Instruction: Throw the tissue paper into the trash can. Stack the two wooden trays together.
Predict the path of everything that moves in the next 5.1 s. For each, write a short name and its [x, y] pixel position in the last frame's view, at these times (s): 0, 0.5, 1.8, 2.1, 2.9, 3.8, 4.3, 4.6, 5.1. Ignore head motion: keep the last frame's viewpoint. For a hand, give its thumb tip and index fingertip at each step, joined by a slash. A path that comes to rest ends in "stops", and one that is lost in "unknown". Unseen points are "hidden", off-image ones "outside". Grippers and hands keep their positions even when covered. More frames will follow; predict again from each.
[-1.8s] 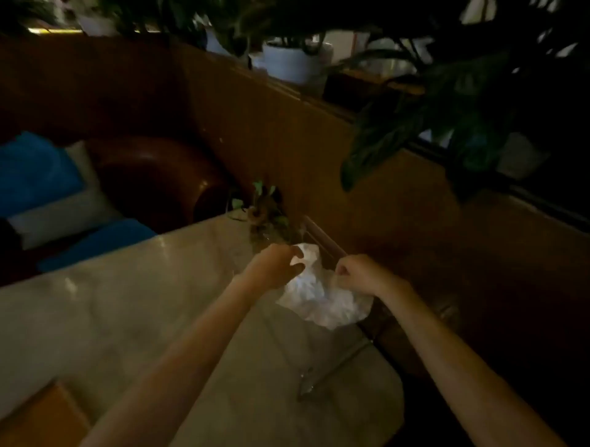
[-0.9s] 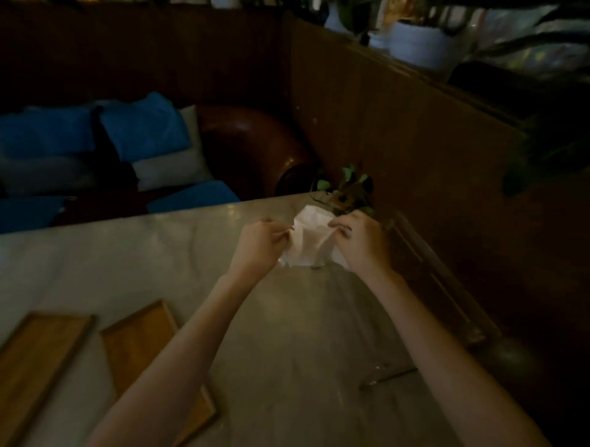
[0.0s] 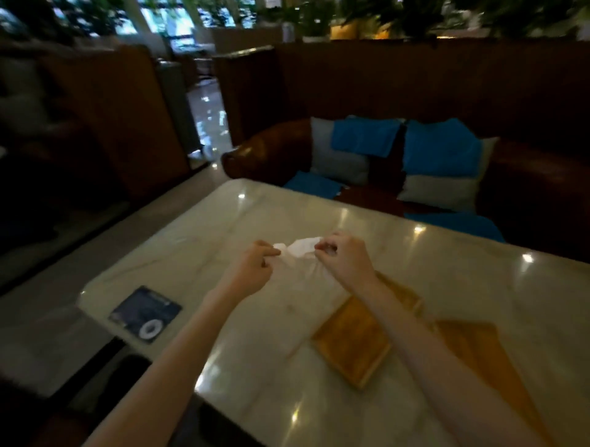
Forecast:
white tissue paper: [300, 250] [128, 310] [108, 386] [104, 369] hidden hidden hidden hidden hidden
rectangular wooden tray: [364, 332] [364, 332] [364, 332] [364, 332] [364, 332] [364, 332] [369, 328] [403, 318] [476, 369]
left hand: [265, 265]/[276, 252] [92, 326]/[100, 318] [114, 397]/[120, 389] [98, 383]/[102, 385] [112, 273]/[112, 255] [324, 326]/[326, 304] [325, 338]/[328, 333] [374, 347]/[379, 340] [489, 438]/[469, 405]
right hand: [316, 251]/[315, 246] [147, 291]/[140, 286] [119, 385]/[123, 384] [103, 379]/[108, 381] [124, 281]/[123, 264] [368, 367]/[403, 349] [385, 367]/[384, 357] [445, 358]/[435, 349] [555, 413]/[540, 393]

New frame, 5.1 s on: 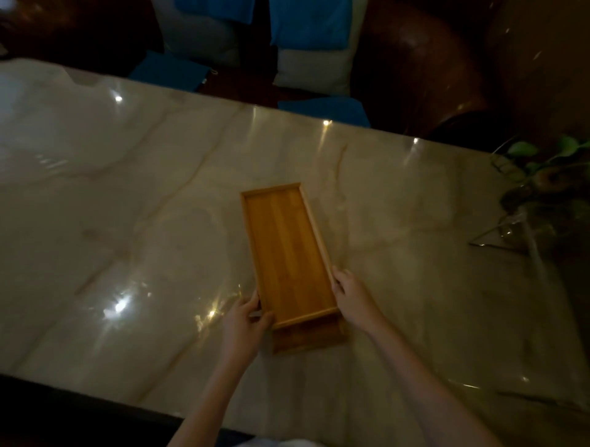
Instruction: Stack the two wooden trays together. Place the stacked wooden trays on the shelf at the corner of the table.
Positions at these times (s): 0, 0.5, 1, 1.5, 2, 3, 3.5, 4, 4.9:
rectangular wooden tray: [289, 253] [293, 262] [290, 258] [279, 244] [278, 243] [275, 256] stops
rectangular wooden tray: [309, 335] [309, 335] [297, 335] [261, 316] [259, 316] hidden hidden hidden hidden
left hand: [270, 313]/[262, 290] [273, 320]/[270, 301] [259, 308]/[261, 296] [236, 280]/[243, 271] [227, 324]/[234, 294] [221, 316]/[224, 315] [222, 273]/[228, 268] [243, 245]/[244, 240] [250, 209]/[254, 221]
right hand: [332, 278]/[330, 263] [333, 290]/[333, 274] [330, 295]/[329, 289] [302, 293]/[305, 286] [290, 331]/[297, 316] [297, 333]/[299, 333] [317, 299]/[318, 288] [308, 261]/[313, 257] [318, 220]/[303, 219]

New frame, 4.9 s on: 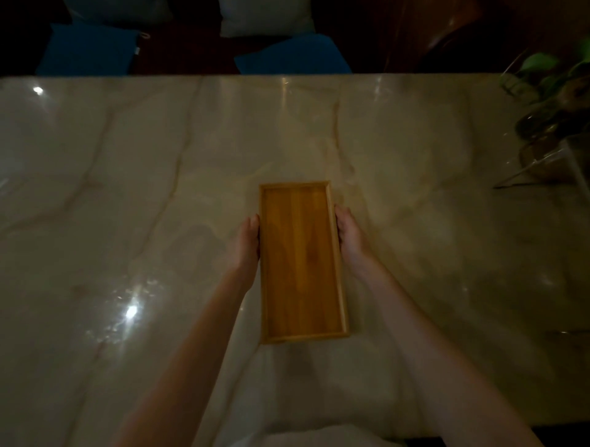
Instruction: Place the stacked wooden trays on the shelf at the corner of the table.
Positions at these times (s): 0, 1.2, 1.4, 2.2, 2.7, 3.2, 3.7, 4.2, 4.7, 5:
rectangular wooden tray: [301, 260] [302, 261] [305, 263] [566, 216] outside outside outside outside outside outside
left hand: [257, 217]/[267, 230] [268, 274]/[278, 274] [268, 274]/[268, 267] [521, 217]/[510, 213] outside outside outside outside outside outside
right hand: [336, 208]/[317, 209] [339, 270]/[335, 270] [343, 272]/[340, 269] outside outside outside outside outside outside outside

